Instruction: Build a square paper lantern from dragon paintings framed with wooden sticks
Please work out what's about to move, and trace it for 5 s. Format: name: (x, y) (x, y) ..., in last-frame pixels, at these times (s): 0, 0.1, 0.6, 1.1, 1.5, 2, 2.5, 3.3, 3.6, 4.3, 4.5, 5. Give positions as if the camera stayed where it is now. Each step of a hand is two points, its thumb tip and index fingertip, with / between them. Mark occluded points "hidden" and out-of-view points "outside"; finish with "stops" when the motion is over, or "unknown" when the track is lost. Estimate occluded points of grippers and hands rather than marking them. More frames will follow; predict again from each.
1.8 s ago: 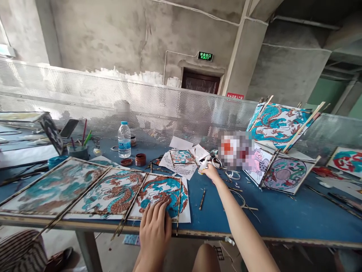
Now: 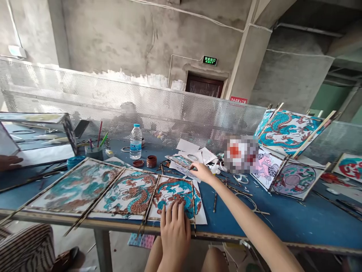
single stick-framed dragon painting: (183, 164) (181, 170) (180, 187) (180, 195) (181, 203) (215, 200) (217, 199) (218, 199) (216, 199) stops
left hand: (183, 214)/(185, 203) (183, 214)/(184, 201) (184, 217)/(185, 201) (180, 234)/(185, 210) (171, 244)/(178, 219) (186, 240)/(188, 218) (187, 240)/(188, 217) stops
right hand: (191, 171)/(190, 170) (196, 179)/(194, 180) (202, 207)/(196, 205) (212, 203)/(202, 195) (204, 222)/(191, 220) (228, 223)/(216, 212) (229, 218)/(211, 207) (229, 220)/(209, 208) (224, 218)/(205, 209) (220, 218)/(201, 211) (220, 220)/(201, 211) (196, 187)/(196, 171)

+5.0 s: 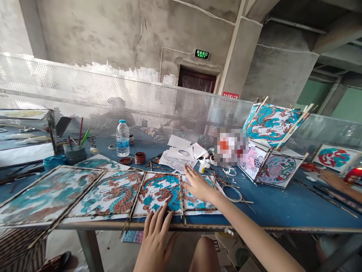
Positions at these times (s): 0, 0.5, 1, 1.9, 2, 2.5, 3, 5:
left hand: (173, 231)/(174, 212) (173, 232)/(174, 212) (173, 232)/(174, 212) (172, 232)/(174, 212) (172, 232)/(174, 212) (172, 231)/(174, 213) (172, 230)/(174, 212) (30, 173)/(25, 182)
right hand: (182, 182)/(183, 167) (178, 181)/(176, 174) unknown

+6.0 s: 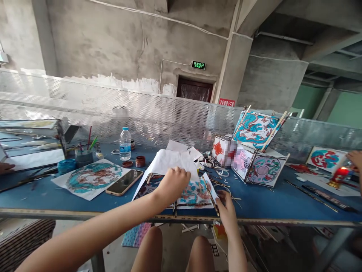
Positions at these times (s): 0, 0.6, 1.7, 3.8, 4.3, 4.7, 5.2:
single stick-framed dragon painting: (196, 193) (193, 191) (185, 181) (160, 187) (156, 208) (159, 206) (166, 203)
strip of three stick-framed dragon paintings: (158, 175) (160, 174) (149, 173) (203, 107) (209, 189) (214, 197) (225, 185)
left hand: (181, 180)/(183, 178) (180, 167)/(183, 163) (165, 171)/(175, 164) unknown
right hand: (217, 196)/(218, 192) (215, 195)/(217, 188) (199, 175)/(196, 165) (219, 152)/(209, 144) (224, 208)/(222, 202) (218, 266)/(212, 264) (219, 184)/(216, 177)

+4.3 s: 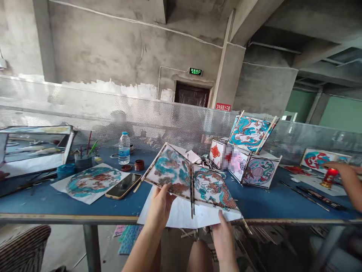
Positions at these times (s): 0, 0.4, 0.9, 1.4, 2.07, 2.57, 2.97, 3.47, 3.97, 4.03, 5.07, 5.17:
single stick-framed dragon painting: (156, 209) (158, 207) (166, 203) (167, 203) (177, 194) (178, 195) (184, 185) (188, 182) (188, 189) stops
strip of three stick-framed dragon paintings: (206, 190) (211, 197) (221, 185) (236, 187) (231, 193) (230, 194) (225, 194) (217, 188) (217, 191) stops
left hand: (171, 181)/(167, 182) (186, 184)/(183, 181) (220, 172)/(217, 159) (146, 234)/(147, 239) (179, 201)/(166, 189) (176, 188)/(165, 182) (184, 194)/(182, 180) (194, 201)/(196, 186) (192, 203)/(190, 185) (192, 203)/(190, 186) (194, 202)/(192, 183) (195, 202)/(192, 183)
right hand: (221, 208)/(219, 202) (215, 262)/(210, 262) (215, 184)/(212, 177) (253, 176)/(253, 177) (235, 175)/(228, 169) (234, 175)/(227, 168) (229, 180)/(218, 166) (231, 190)/(214, 177) (232, 192)/(216, 183) (232, 192)/(216, 183) (230, 195)/(214, 186) (231, 196)/(215, 186)

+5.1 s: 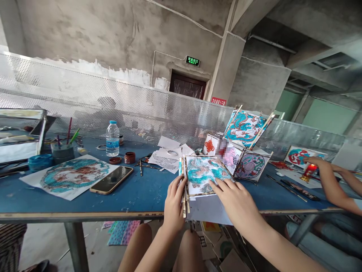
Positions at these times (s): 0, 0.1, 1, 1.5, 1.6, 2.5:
single stick-framed dragon painting: (182, 184) (182, 184) (183, 183) (183, 183) (183, 184) (178, 199)
left hand: (189, 198)/(187, 179) (190, 198)/(187, 178) (189, 195)/(187, 176) (188, 196)/(187, 177) (187, 196)/(187, 177) (187, 173)/(189, 164)
right hand: (225, 191)/(210, 182) (226, 192)/(210, 182) (227, 195)/(209, 184) (192, 211)/(194, 221) (194, 193)/(192, 212) (188, 191)/(188, 188)

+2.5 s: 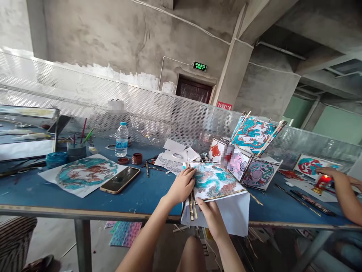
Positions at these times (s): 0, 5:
single stick-framed dragon painting: (186, 202) (181, 196)
strip of three stick-framed dragon paintings: (223, 195) (213, 188)
left hand: (195, 177)/(197, 168) (176, 162)/(178, 156)

